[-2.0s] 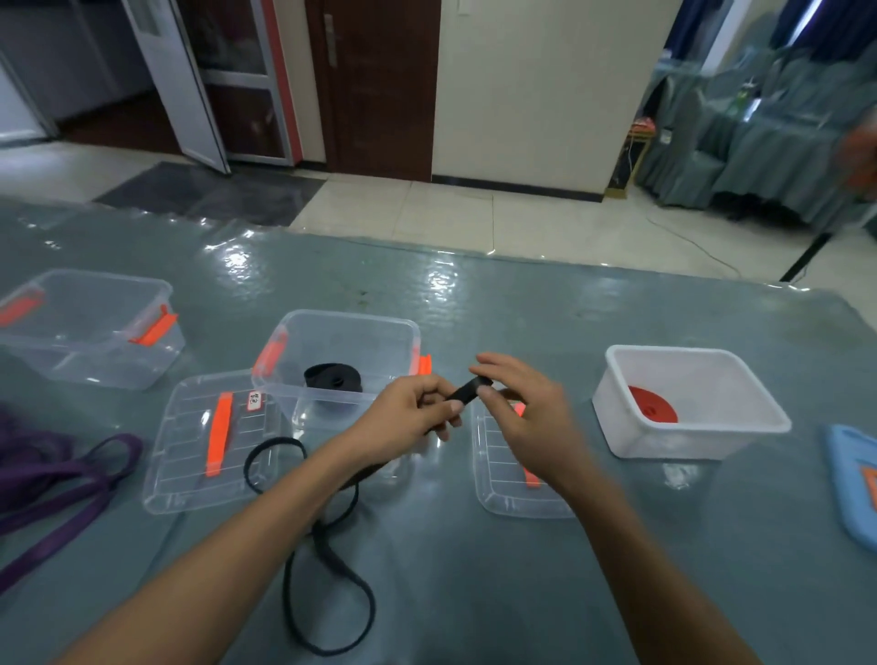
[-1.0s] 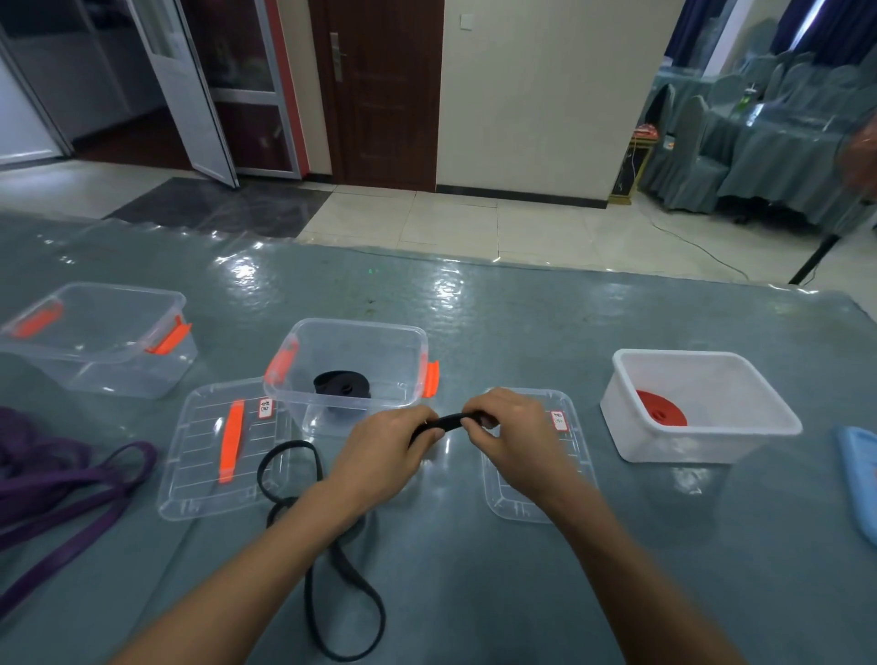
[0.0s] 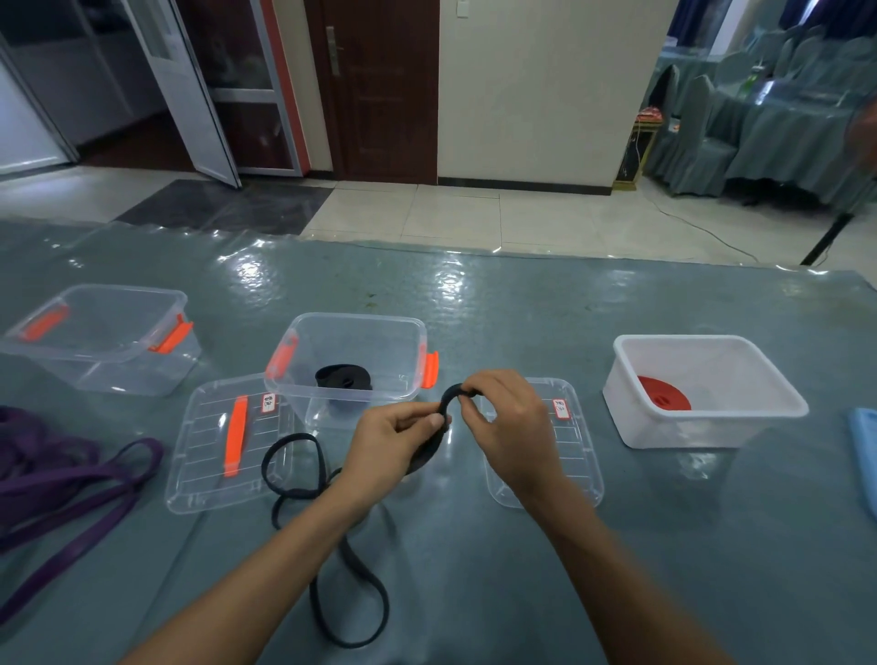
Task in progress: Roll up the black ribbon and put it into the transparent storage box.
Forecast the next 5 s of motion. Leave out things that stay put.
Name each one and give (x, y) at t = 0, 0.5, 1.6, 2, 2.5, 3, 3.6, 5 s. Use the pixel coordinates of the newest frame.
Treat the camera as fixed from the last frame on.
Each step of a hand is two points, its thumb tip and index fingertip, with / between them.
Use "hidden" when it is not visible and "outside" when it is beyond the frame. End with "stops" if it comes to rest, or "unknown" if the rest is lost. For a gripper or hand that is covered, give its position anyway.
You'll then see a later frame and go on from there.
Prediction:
black ribbon: (447, 399) (440, 403) (434, 421) (441, 401) (434, 425) (435, 404) (438, 414) (451, 395)
left hand: (440, 415)/(451, 407) (438, 420)/(441, 404) (428, 424)/(418, 431) (436, 409)/(441, 390) (426, 431)/(437, 423) (427, 412)/(434, 393) (433, 414)/(446, 398) (443, 410)/(448, 385)
right hand: (472, 393)/(469, 391) (454, 405)/(451, 400) (446, 427)/(441, 423) (450, 417)/(442, 402) (438, 436)/(428, 412) (440, 421)/(439, 403) (451, 422)/(439, 410) (463, 404)/(461, 388)

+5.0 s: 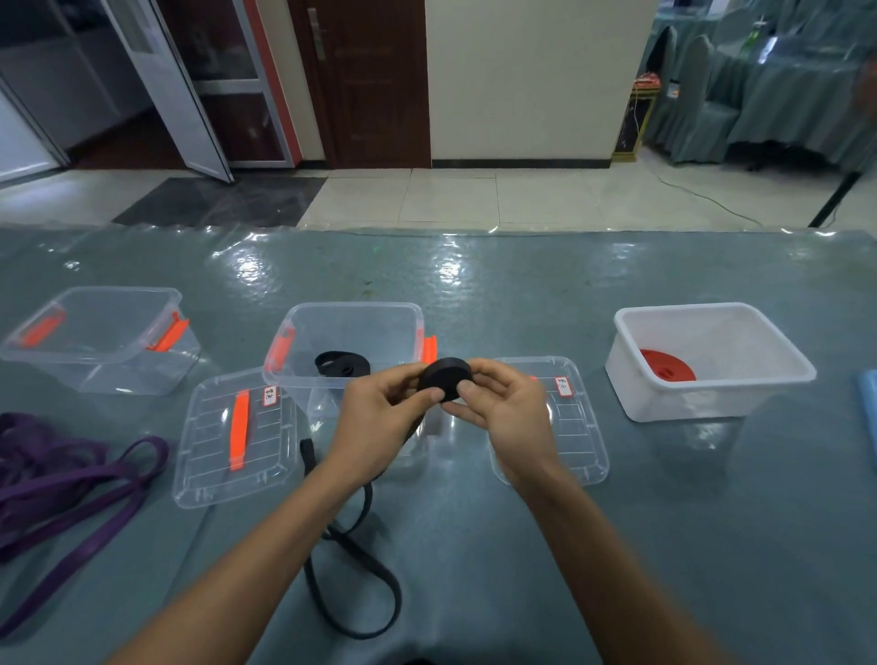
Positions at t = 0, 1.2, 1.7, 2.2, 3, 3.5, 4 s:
black ribbon: (445, 377) (433, 375) (440, 392) (432, 382) (425, 401) (436, 373) (430, 402)
left hand: (438, 392)/(442, 367) (422, 388)/(430, 371) (431, 386)/(436, 380) (418, 382)/(424, 371) (414, 402)/(426, 393) (421, 384)/(420, 357) (417, 401)/(427, 392)
right hand: (458, 385)/(455, 369) (449, 390)/(451, 372) (455, 393)/(444, 361) (436, 409)/(439, 355) (431, 409)/(431, 377) (449, 383)/(448, 367) (440, 399)/(427, 377)

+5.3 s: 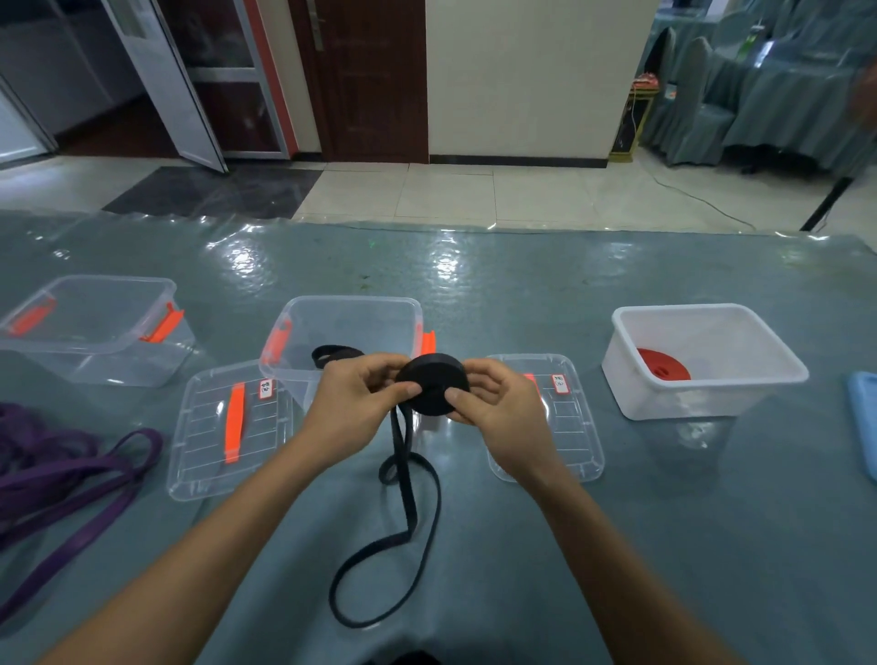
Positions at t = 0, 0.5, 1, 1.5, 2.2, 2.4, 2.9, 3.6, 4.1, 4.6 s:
black ribbon: (433, 383) (436, 384) (439, 376) (426, 382) (439, 371) (437, 374) (434, 398) (435, 408) (448, 368) (451, 357)
left hand: (418, 384)/(429, 365) (418, 393)/(425, 371) (419, 379)/(421, 359) (405, 377)/(417, 364) (420, 372)/(418, 352) (417, 374)/(417, 359) (418, 401)/(428, 390) (414, 400)/(425, 390) (424, 376)/(431, 354) (424, 349)/(436, 325)
right hand: (447, 392)/(451, 370) (449, 389)/(452, 369) (462, 370)/(459, 343) (452, 386)/(456, 362) (463, 376)/(468, 348) (462, 376)/(468, 349) (452, 388)/(442, 352) (451, 394)/(443, 361) (476, 364)/(471, 343) (477, 355)/(475, 333)

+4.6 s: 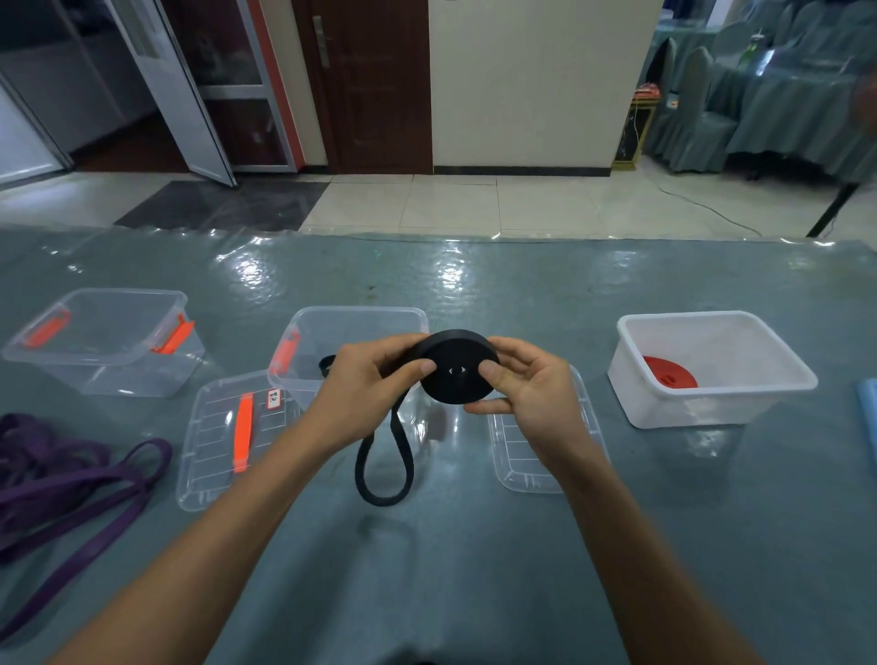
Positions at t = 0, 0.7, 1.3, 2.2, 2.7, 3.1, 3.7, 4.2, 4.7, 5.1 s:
black ribbon: (456, 366) (431, 319) (400, 291) (310, 261) (307, 267) (323, 281) (372, 329) (408, 382) (431, 377) (434, 373)
left hand: (430, 359)/(442, 335) (403, 314)/(413, 299) (368, 291)/(377, 279) (285, 276)/(300, 274) (287, 287)/(300, 281) (300, 297)/(309, 289) (345, 333)/(349, 322) (389, 375)/(395, 369) (408, 373)/(412, 353) (404, 369)/(407, 351)
right hand: (482, 364)/(480, 342) (432, 448)/(448, 409) (428, 472)/(425, 470) (489, 446)/(474, 434) (504, 436)/(496, 426) (506, 446)/(503, 437) (497, 469)/(489, 461) (431, 393)/(432, 350) (451, 378)/(447, 352) (457, 376)/(455, 353)

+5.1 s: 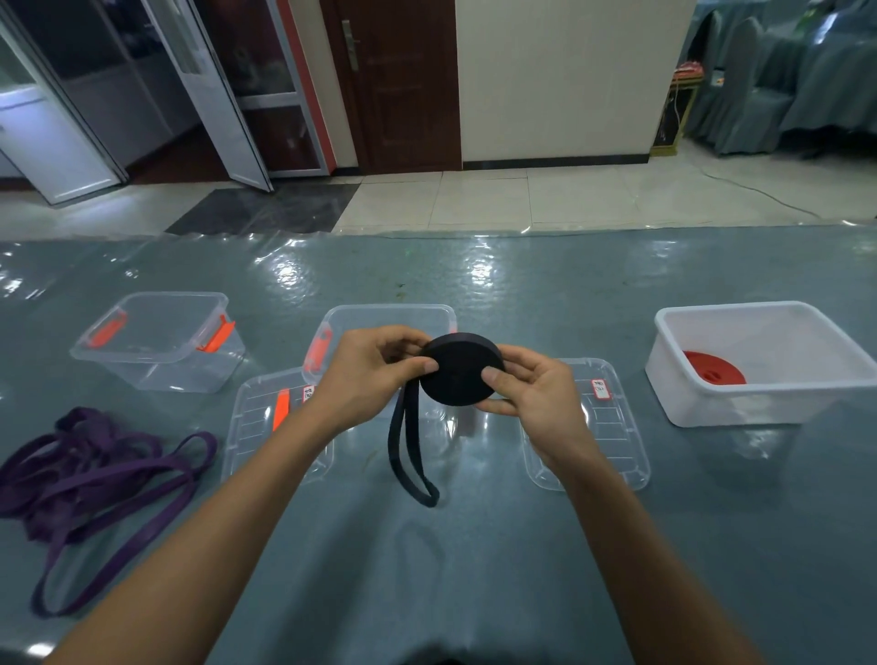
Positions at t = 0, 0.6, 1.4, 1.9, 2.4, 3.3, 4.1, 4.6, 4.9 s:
black ribbon: (460, 369) (460, 332) (429, 285) (367, 262) (404, 311) (459, 378) (446, 399) (463, 360) (462, 361)
left hand: (430, 365)/(433, 347) (427, 340)/(433, 318) (398, 293)/(399, 269) (339, 278)/(341, 267) (370, 310)/(379, 294) (423, 379)/(427, 360) (426, 389)/(437, 377) (433, 361)/(436, 333) (430, 364)/(436, 343)
right hand: (484, 372)/(481, 349) (489, 364)/(497, 325) (457, 412)/(456, 404) (449, 451)/(454, 439) (462, 403)/(462, 379) (477, 379)/(479, 351) (467, 388)/(440, 359) (494, 361)/(489, 318) (493, 368)/(496, 325)

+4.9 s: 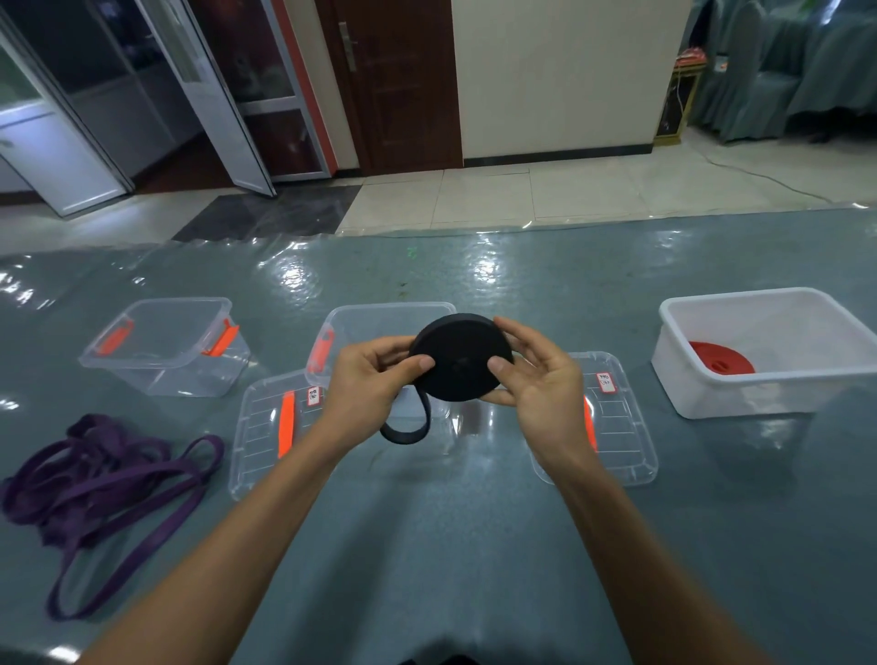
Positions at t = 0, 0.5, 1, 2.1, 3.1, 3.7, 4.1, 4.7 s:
black ribbon: (460, 358) (448, 385) (443, 377) (389, 360) (381, 365) (386, 367) (378, 363) (378, 363)
left hand: (428, 361)/(434, 340) (429, 359)/(436, 345) (413, 365)/(422, 349) (362, 341)/(363, 335) (363, 368)/(369, 360) (376, 371)/(373, 367) (364, 354)/(362, 362) (259, 428)/(271, 418)
right hand: (492, 363)/(494, 320) (483, 370)/(451, 337) (474, 379)/(467, 327) (413, 363)/(410, 326) (393, 364)/(397, 348) (398, 366)/(401, 362) (391, 360)/(397, 339) (304, 415)/(298, 402)

